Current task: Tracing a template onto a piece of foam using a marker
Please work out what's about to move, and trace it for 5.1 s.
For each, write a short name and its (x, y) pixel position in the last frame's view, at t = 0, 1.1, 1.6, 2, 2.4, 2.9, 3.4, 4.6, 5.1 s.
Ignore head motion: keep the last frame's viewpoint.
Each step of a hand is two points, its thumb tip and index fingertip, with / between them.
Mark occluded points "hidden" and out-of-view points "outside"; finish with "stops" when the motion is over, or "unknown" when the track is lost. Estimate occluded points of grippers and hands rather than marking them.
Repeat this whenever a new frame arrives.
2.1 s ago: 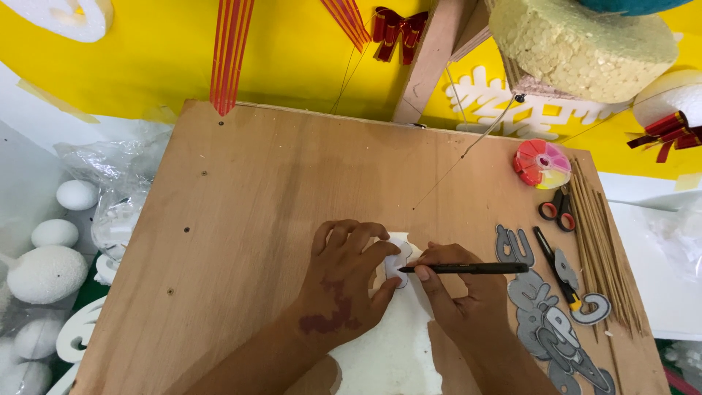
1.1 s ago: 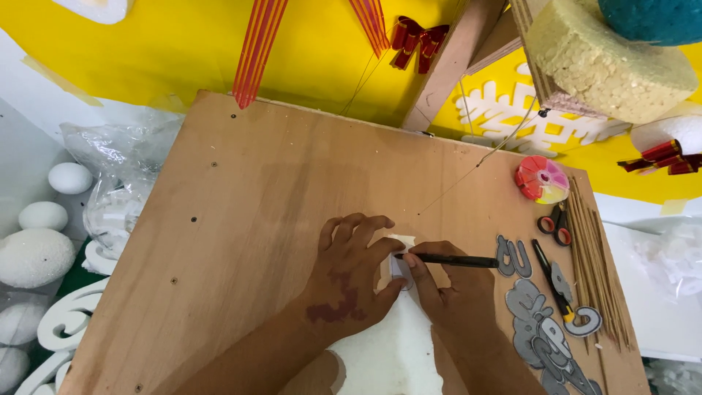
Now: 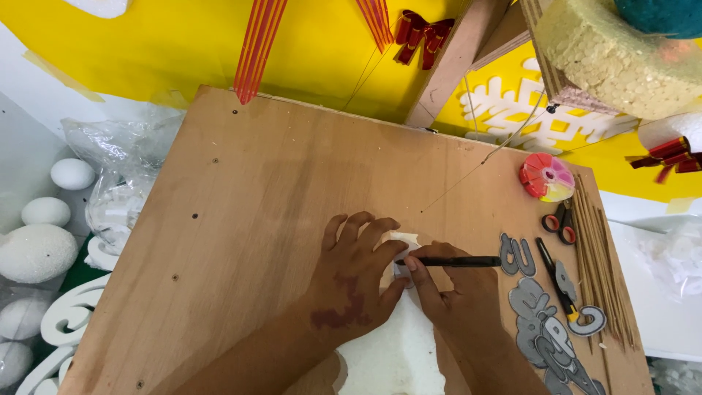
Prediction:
black marker pen: (450, 261) (449, 265) (450, 265) (450, 264) (450, 264) (452, 260) (447, 260) (487, 284) (449, 288)
right hand: (413, 259)/(414, 259) (413, 263)/(413, 259) (415, 265)/(411, 265) (414, 264)/(412, 261) (414, 262)/(412, 258) (415, 252)/(412, 253) (412, 255)/(411, 253) (450, 259)/(451, 240) (429, 263)/(420, 261)

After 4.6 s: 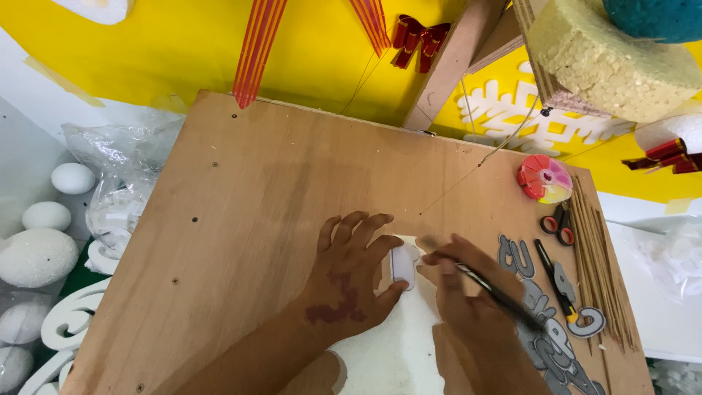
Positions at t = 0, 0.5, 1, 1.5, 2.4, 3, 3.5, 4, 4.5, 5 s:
black marker pen: (485, 285) (447, 290) (455, 286) (452, 234) (446, 234) (448, 235) (455, 233) (456, 234) (468, 232) (480, 236)
left hand: (406, 287)/(397, 248) (404, 284)/(399, 249) (404, 283)/(397, 266) (404, 285)/(394, 267) (405, 286)/(399, 260) (404, 286)/(398, 261) (404, 285)/(393, 271) (404, 286)/(394, 266) stops
right hand: (447, 261)/(449, 242) (427, 265)/(418, 263) (432, 266)/(418, 259) (419, 238)/(412, 239) (413, 241)/(408, 241) (416, 239)/(409, 242) (421, 237)/(417, 235) (422, 236)/(418, 237) (434, 236)/(430, 242) (445, 238)/(440, 246)

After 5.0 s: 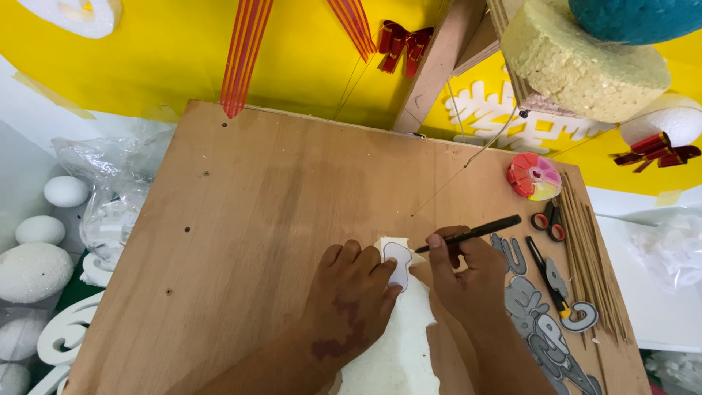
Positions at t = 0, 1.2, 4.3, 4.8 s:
black marker pen: (468, 235) (494, 272) (445, 294) (443, 297)
small grey and white letter template: (397, 266) (464, 277) (455, 293) (453, 297)
left hand: (395, 288)/(390, 267) (339, 239)/(343, 249) unknown
right hand: (434, 238)/(430, 246) (466, 284)/(480, 287) (435, 309)/(450, 302) (435, 315)/(449, 304)

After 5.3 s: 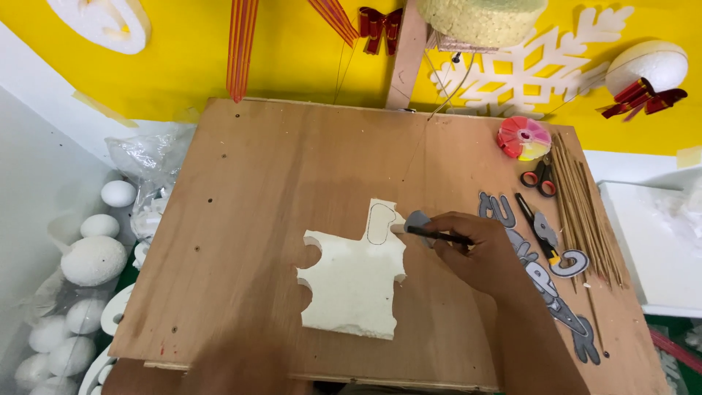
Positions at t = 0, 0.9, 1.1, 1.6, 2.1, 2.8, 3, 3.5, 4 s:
black marker pen: (439, 235) (429, 224) (424, 225) (414, 260) (395, 268) (395, 271) (394, 260) (398, 270) (418, 262)
white foam piece with notched edges: (352, 275) (364, 265) stops
small grey and white letter template: (421, 226) (402, 245) (399, 244) (409, 236) (383, 243) (392, 238) (393, 240) (391, 250) (393, 252)
right hand: (435, 242)/(425, 233) (408, 244)/(418, 240) (407, 246)/(417, 243) (411, 255)/(417, 239) (402, 263)/(394, 252) (406, 264)/(396, 246) (413, 261)/(397, 238) (408, 267)/(402, 249) (429, 256)/(412, 243)

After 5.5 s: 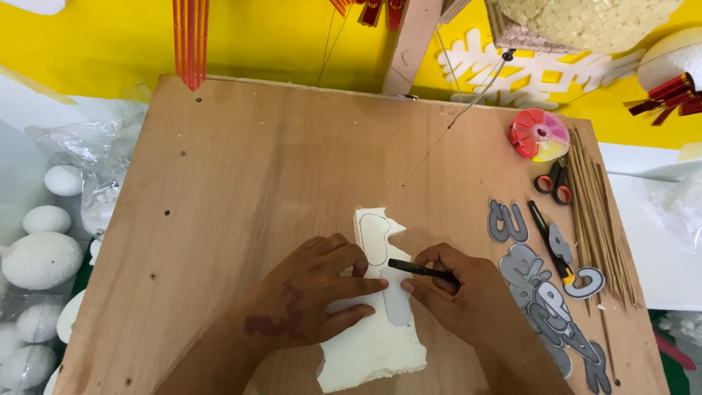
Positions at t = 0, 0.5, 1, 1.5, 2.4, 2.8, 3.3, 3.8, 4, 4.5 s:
black marker pen: (423, 271) (418, 273) (416, 271) (419, 271) (509, 253) (491, 264) (479, 260) (461, 262) stops
left hand: (371, 307)/(382, 289) (371, 307)/(382, 288) (371, 307)/(380, 288) (398, 302)/(378, 293) (393, 301)/(386, 283) (392, 298)/(382, 286) (397, 299)/(386, 297) (398, 309)/(388, 300) stops
right hand: (406, 285)/(416, 269) (404, 286)/(416, 271) (404, 284)/(416, 273) (404, 286)/(416, 271) (488, 254)/(452, 264) (437, 259)/(435, 258) (436, 262)/(427, 250) (421, 264)/(416, 257) stops

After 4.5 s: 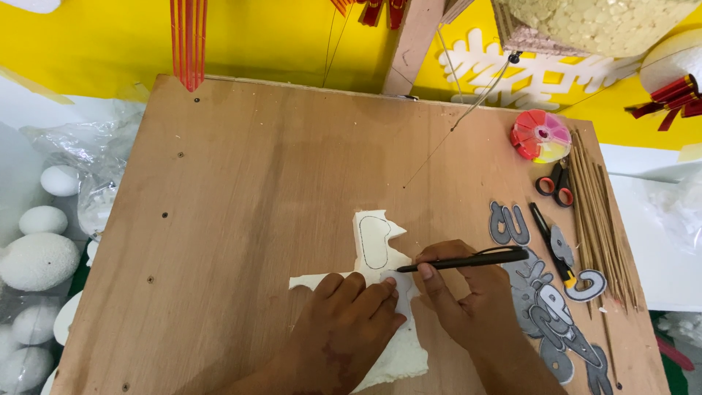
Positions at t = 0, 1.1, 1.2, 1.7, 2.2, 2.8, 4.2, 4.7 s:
black marker pen: (463, 261) (474, 268) (474, 269) (470, 274) (475, 268) (476, 265) (435, 346) (434, 279)
white foam piece with notched edges: (363, 308) (363, 308) (363, 308) (363, 308) (363, 308) (363, 308) (360, 300) (348, 241)
small grey and white letter template: (400, 295) (400, 295) (400, 295) (400, 295) (400, 295) (400, 295) (397, 282) (380, 224)
left hand: (400, 312)/(388, 303) (398, 311)/(392, 293) (399, 312)/(392, 294) (400, 312)/(391, 292) (399, 311)/(392, 294) (400, 313)/(392, 297) (396, 299)/(380, 291) (377, 237)/(360, 236)
right hand: (424, 266)/(420, 264) (433, 274)/(436, 278) (433, 274)/(435, 278) (429, 281)/(432, 283) (433, 275)/(434, 276) (434, 270)/(434, 273) (401, 359)/(420, 327) (408, 306)/(416, 272)

